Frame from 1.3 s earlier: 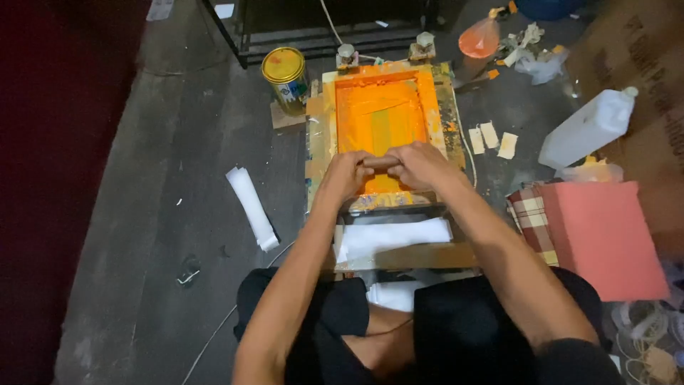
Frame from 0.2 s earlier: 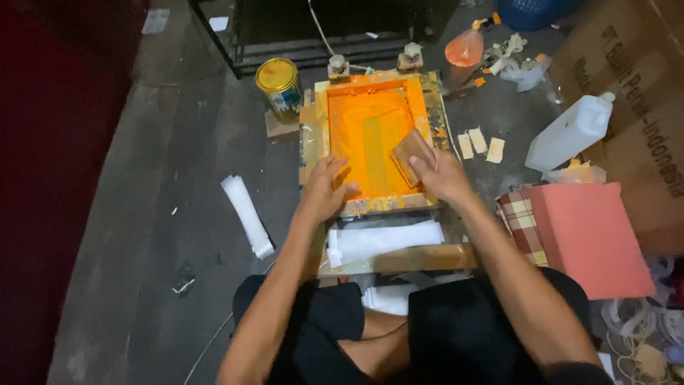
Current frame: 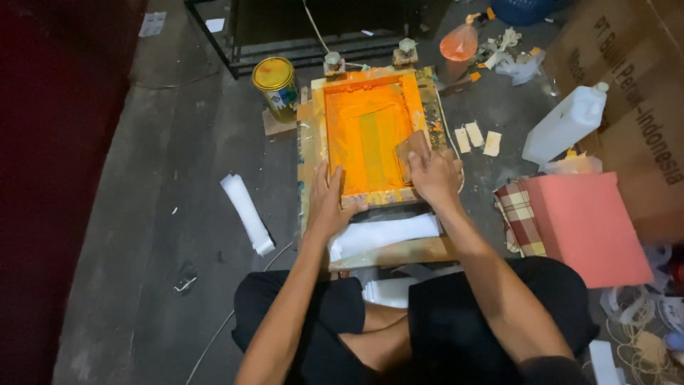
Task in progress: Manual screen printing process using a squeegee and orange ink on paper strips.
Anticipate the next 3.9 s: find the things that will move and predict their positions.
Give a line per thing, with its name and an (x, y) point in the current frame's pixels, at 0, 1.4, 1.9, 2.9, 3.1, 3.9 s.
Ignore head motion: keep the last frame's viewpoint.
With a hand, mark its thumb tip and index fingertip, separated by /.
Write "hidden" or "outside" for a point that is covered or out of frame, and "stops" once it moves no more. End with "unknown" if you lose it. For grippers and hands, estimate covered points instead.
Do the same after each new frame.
wooden screen frame with orange ink: (371, 138) (373, 106) (378, 92) (378, 89) (378, 88) (377, 123)
white paper strip: hidden (370, 173) (371, 164) (372, 163) (366, 164) (414, 233)
left hand: (368, 205)/(341, 164) (341, 137)/(314, 103) (334, 113)/(307, 78) (337, 110)/(312, 76) (338, 108)/(312, 76) (354, 180)/(344, 165)
right hand: (413, 152)/(426, 164) (421, 170)/(437, 150) (387, 221)/(380, 203) (373, 209)/(380, 191) (373, 206)/(377, 196) (432, 213)/(420, 217)

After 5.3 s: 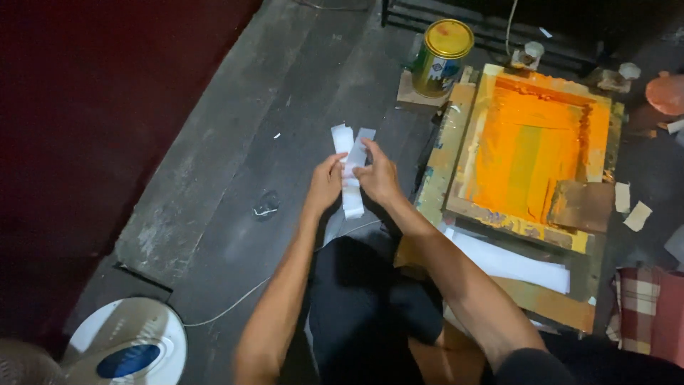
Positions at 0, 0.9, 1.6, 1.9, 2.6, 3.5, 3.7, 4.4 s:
white paper strip: (357, 157) (341, 171) hidden hidden hidden hidden hidden hidden
stack of white paper strips: (507, 262) (507, 262) (507, 262) (508, 268) (521, 273) (599, 295) (599, 294) (586, 295)
left hand: (337, 165)/(347, 153) (347, 188)/(340, 182) (448, 219)/(452, 217) (472, 273)/(483, 245) (469, 265)/(473, 247) (481, 259)/(482, 256) (480, 261)/(483, 256) (463, 270)/(466, 244)
right hand: (356, 171)/(363, 139) (358, 192)/(360, 192) (474, 225)/(463, 219) (517, 281)/(516, 259) (513, 281)/(518, 262) (564, 282)/(565, 287) (556, 285)/(551, 279) (541, 284)/(540, 270)

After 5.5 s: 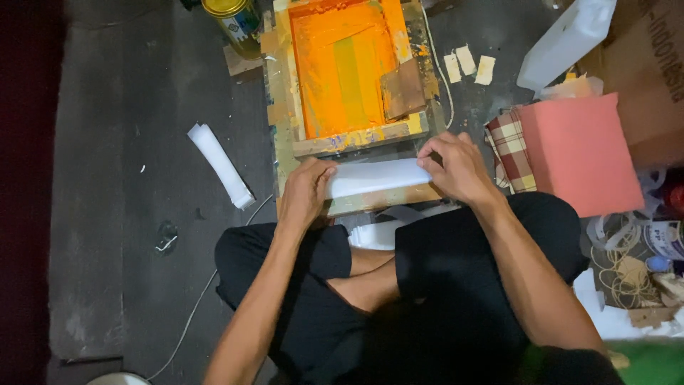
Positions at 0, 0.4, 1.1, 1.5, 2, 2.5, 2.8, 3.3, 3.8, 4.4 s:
wooden screen frame with orange ink: (348, 68) (348, 68) (348, 68) (348, 68) (348, 68) (354, 63) (357, 32) (354, 11) (354, 8) (352, 3)
white paper strip: (378, 173) (371, 159) (400, 132) (382, 156) (375, 130) (399, 180) (388, 157) (361, 121) (358, 106) (354, 96)
left hand: (331, 169)/(340, 168) (325, 153)/(324, 144) (344, 141)/(367, 144) (389, 155)/(395, 159) (375, 152)/(365, 171) (346, 138)/(335, 131) (343, 87)/(321, 84) (329, 44)/(302, 46) (331, 40)/(300, 37) (328, 38)/(301, 36)
right hand: (422, 164)/(422, 159) (412, 167)/(405, 161) (434, 135)/(434, 95) (399, 134)/(397, 110) (391, 129)/(386, 126) (404, 158)/(401, 166) (396, 141)/(392, 145) (370, 161)/(372, 146) (365, 148)/(366, 128) (367, 158)/(366, 135)

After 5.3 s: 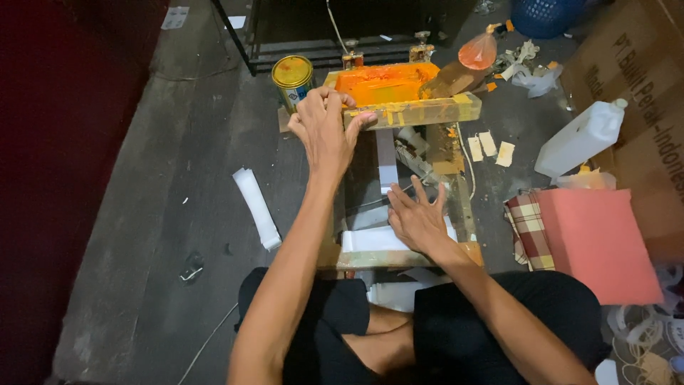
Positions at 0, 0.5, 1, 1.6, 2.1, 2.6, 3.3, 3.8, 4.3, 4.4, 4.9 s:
wooden squeegee: (448, 81) (448, 81) (448, 81) (440, 160) (387, 125) (374, 130) (377, 162) (373, 130) (383, 193) (384, 192) (374, 120)
wooden screen frame with orange ink: (395, 93) (396, 95) (387, 131) (384, 143) stops
left hand: (373, 113)/(351, 106) (374, 120)/(352, 112) (378, 192)/(364, 178) (382, 206)/(372, 194) (367, 131)/(369, 118) (354, 140)/(369, 131) (358, 171)/(372, 159) (358, 139)/(371, 130) (363, 199)/(378, 193) (365, 196)/(378, 191) (355, 131)/(369, 126)
right hand: (391, 210)/(390, 193) (395, 210)/(391, 192) (409, 220)/(402, 211) (437, 173)/(461, 158) (397, 136)/(399, 129) (391, 136)/(389, 140) (396, 166)/(397, 172) (393, 136)/(388, 140) (400, 196)/(401, 201) (401, 194)/(402, 199) (392, 126)/(386, 131)

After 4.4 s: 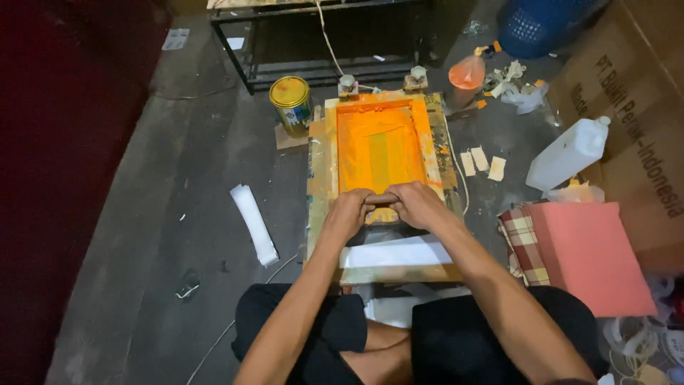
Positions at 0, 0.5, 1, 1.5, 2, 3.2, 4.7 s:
wooden squeegee: (381, 200) (369, 131) (372, 178) (375, 168) (370, 135) (367, 135) (367, 156)
left hand: (362, 204)/(374, 200) (351, 141)/(364, 137) (356, 186)/(369, 180) (356, 176)/(371, 168) (352, 146)/(365, 140) (350, 145)/(362, 134) (350, 164)/(363, 158)
right hand: (397, 202)/(399, 207) (386, 137)/(381, 141) (389, 182)/(387, 187) (392, 171)/(389, 177) (385, 141)/(382, 144) (384, 139)/(378, 141) (386, 161)/(384, 165)

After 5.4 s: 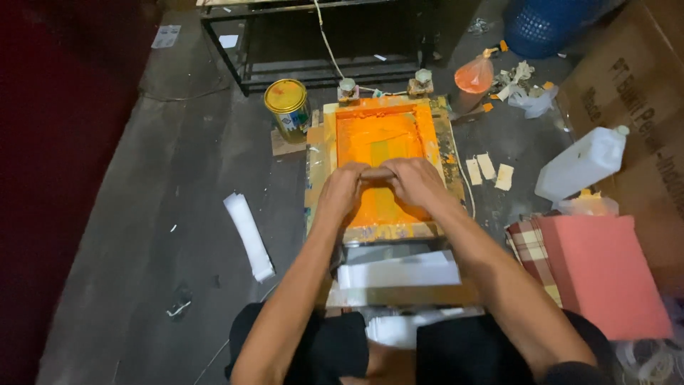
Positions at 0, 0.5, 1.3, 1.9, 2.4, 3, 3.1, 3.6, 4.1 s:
wooden squeegee: (376, 174) (372, 162) (376, 179) (370, 165) (378, 213) (370, 154) (369, 162) (375, 215) (371, 156)
left hand: (356, 180)/(371, 173) (352, 167)/(367, 159) (355, 185)/(368, 182) (351, 171)/(364, 171) (358, 219)/(372, 213) (351, 159)/(366, 154) (351, 166)/(366, 161) (357, 222)/(370, 218) (353, 162)/(365, 159)
right hand: (395, 177)/(393, 182) (390, 163)/(386, 169) (396, 184)/(392, 186) (387, 168)/(382, 171) (397, 217)/(395, 220) (389, 156)/(385, 160) (388, 163)/(385, 167) (394, 218)/(394, 221) (390, 157)/(385, 160)

